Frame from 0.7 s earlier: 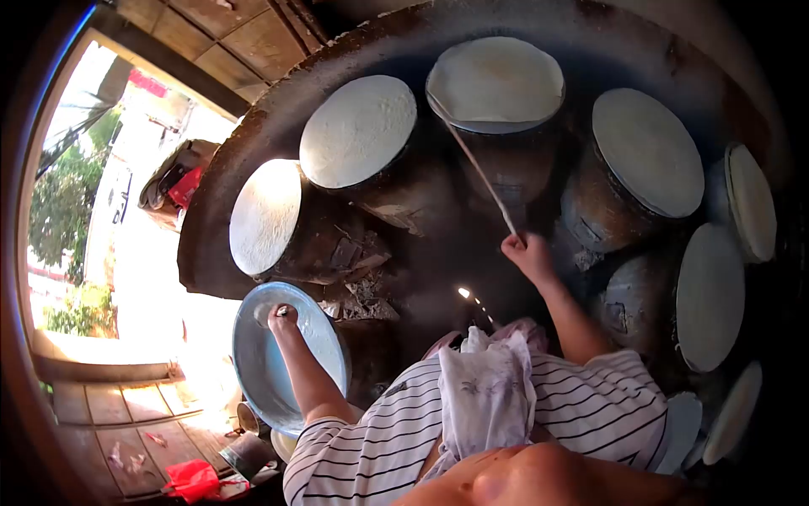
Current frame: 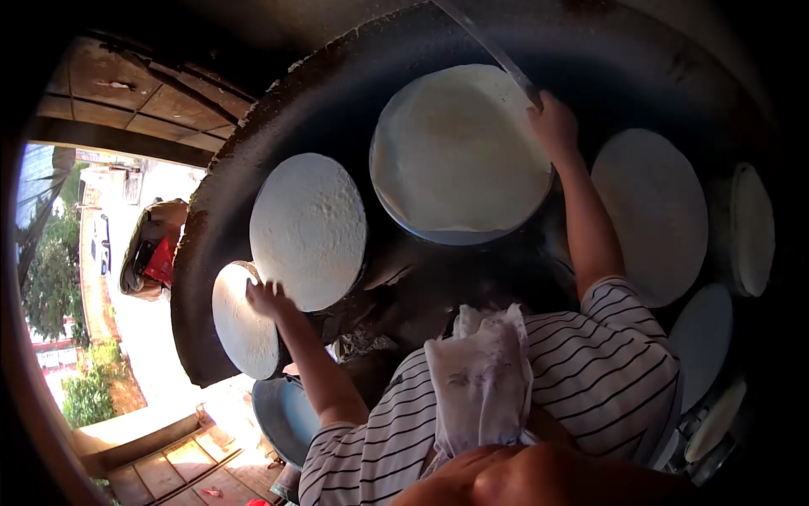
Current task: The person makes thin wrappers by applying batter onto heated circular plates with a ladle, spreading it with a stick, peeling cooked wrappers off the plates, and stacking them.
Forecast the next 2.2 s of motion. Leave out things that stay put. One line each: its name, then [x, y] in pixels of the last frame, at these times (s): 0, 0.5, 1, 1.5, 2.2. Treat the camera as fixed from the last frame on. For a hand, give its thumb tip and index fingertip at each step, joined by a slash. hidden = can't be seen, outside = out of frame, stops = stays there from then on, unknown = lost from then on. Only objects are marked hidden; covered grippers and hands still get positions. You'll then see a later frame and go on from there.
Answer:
long flat spatula stick: [487, 47] [463, 25] [738, 336] outside outside
thin round cooked wrapper: [460, 149] [463, 141] [612, 320] outside outside
left hand: [256, 284]/[257, 280] [372, 89]/[376, 91] [522, 203]/[511, 165] [677, 454]/[680, 447] [670, 470]/[673, 467]
right hand: [532, 108]/[542, 105] [551, 121]/[559, 117] [639, 395]/[646, 393] outside outside

